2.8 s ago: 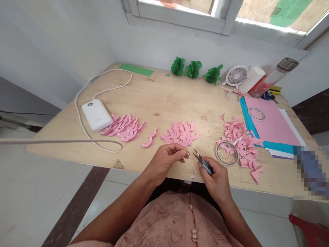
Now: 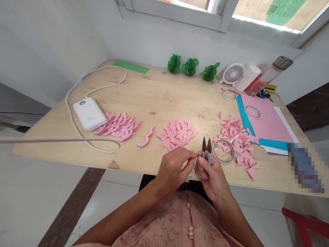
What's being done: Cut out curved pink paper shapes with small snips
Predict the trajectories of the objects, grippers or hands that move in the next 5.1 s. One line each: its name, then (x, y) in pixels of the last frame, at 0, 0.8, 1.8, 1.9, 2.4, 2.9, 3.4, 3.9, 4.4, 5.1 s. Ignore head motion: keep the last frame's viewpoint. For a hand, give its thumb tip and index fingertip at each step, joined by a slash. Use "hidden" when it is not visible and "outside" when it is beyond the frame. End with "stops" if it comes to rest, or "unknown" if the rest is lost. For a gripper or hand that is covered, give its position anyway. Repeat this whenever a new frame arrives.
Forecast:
curved pink paper strip: hidden hidden hidden hidden hidden hidden hidden hidden (190, 154) (192, 162)
left hand: (192, 158)/(197, 161) (191, 161)/(196, 159) (190, 166)/(196, 163) (189, 166)/(197, 163) (189, 165)/(196, 163) (175, 149)/(178, 146) (177, 146)/(177, 143) (177, 146)/(179, 146) (189, 154)/(185, 156) (199, 161)/(197, 158)
right hand: (199, 159)/(198, 156) (195, 159)/(199, 165) (194, 159)/(198, 166) (194, 159)/(197, 166) (195, 161)/(199, 168) (198, 156)/(200, 160) (199, 156)/(200, 158) (198, 156)/(200, 159) (201, 154)/(203, 158) (199, 154)/(200, 161)

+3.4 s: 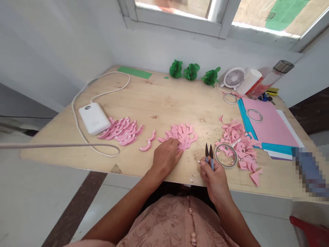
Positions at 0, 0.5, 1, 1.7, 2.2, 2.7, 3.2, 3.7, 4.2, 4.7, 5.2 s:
curved pink paper strip: hidden hidden (192, 159) (193, 167) (194, 168) (195, 166) (194, 166) (195, 168) (195, 169) stops
left hand: (179, 150)/(178, 147) (179, 150)/(180, 150) (191, 159)/(187, 161) (201, 166)/(199, 163) (199, 162)/(197, 166) (202, 161)/(200, 165) (200, 160)/(201, 161) (200, 161)/(203, 167) (200, 163)/(204, 167) (199, 162)/(204, 169) (199, 162)/(204, 166)

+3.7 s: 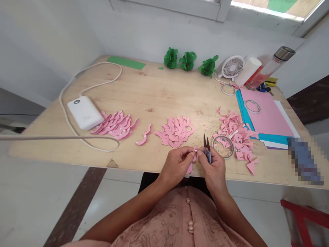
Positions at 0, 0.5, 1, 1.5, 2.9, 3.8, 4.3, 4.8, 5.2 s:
small blue-handled snips: (207, 149) (206, 150) (205, 151) (206, 150) (203, 153) (208, 150) (209, 149) (208, 148) (203, 156)
curved pink paper strip: (192, 160) (192, 161) (192, 164) (192, 164) (195, 155) (196, 157) (190, 151) (191, 154) (189, 158)
left hand: (197, 153)/(200, 158) (197, 154)/(201, 159) (196, 154)/(201, 160) (196, 154)/(201, 157) (191, 154)/(194, 156) (197, 157)/(199, 162) (191, 153)/(189, 137) (191, 152)/(196, 149) (192, 153)/(196, 150)
right hand: (198, 151)/(198, 155) (198, 152)/(197, 155) (197, 151)/(196, 156) (198, 151)/(197, 155) (197, 152)/(194, 154) (199, 151)/(198, 154) (203, 150)/(201, 147) (208, 154)/(200, 152) (198, 160)/(200, 153)

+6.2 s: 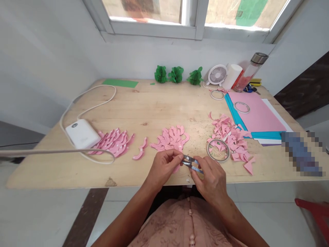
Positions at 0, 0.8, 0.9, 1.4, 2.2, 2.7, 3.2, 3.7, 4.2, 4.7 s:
small blue-handled snips: (192, 163) (196, 162) (196, 162) (196, 161) (196, 160) (196, 160) (196, 162) (205, 158) (208, 155) hidden
curved pink paper strip: (178, 164) hidden hidden hidden hidden hidden hidden hidden (198, 141) (200, 155)
left hand: (185, 156)/(185, 161) (189, 157)/(191, 162) (189, 157)/(192, 161) (190, 156)/(191, 160) (190, 156)/(193, 158) (190, 157)/(193, 160) (190, 157)/(192, 160) (200, 149)/(203, 154) (197, 144)/(200, 131) (201, 154)/(191, 134)
right hand: (193, 167)/(193, 159) (196, 162)/(193, 158) (195, 162)/(192, 158) (195, 161)/(193, 158) (196, 160)/(193, 157) (196, 160)/(194, 160) (195, 160)/(193, 163) (210, 162)/(209, 164) (215, 159)/(214, 161) (206, 155)/(207, 159)

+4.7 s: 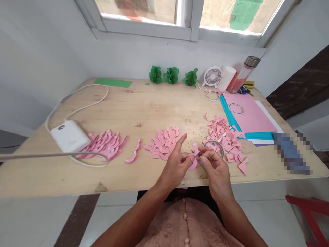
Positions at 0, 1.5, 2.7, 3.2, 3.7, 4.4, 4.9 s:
curved pink paper strip: (195, 157) (194, 159) (192, 160) (191, 164) (193, 157) (198, 155) (198, 154)
left hand: (196, 156)/(186, 136) (195, 158)/(196, 162) (190, 160)/(192, 166) (192, 160)/(192, 168) (193, 158)/(192, 163) (192, 159)/(195, 163) (190, 161)/(194, 162)
right hand: (201, 157)/(202, 161) (198, 157)/(197, 160) (195, 160)/(194, 163) (195, 160)/(195, 162) (202, 157)/(200, 158) (195, 161)/(194, 166) (194, 159)/(190, 162)

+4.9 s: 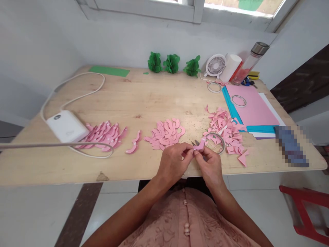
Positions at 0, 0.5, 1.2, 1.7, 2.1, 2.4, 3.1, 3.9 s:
curved pink paper strip: (199, 146) (197, 149) (195, 149) (180, 150) (179, 152) (179, 152) (178, 154) (188, 158)
left hand: (190, 152)/(194, 153) (192, 151)/(194, 154) (190, 157)/(191, 157) (177, 156)/(176, 158) (176, 160)/(175, 162) (176, 160)/(175, 162) (175, 162)/(175, 165) (184, 168)/(185, 170)
right hand: (194, 151)/(191, 154) (194, 153)/(190, 155) (193, 153)/(191, 157) (186, 173)/(183, 173) (184, 172)/(184, 176) (184, 171)/(185, 175) (185, 174)/(183, 175) (185, 171)/(182, 172)

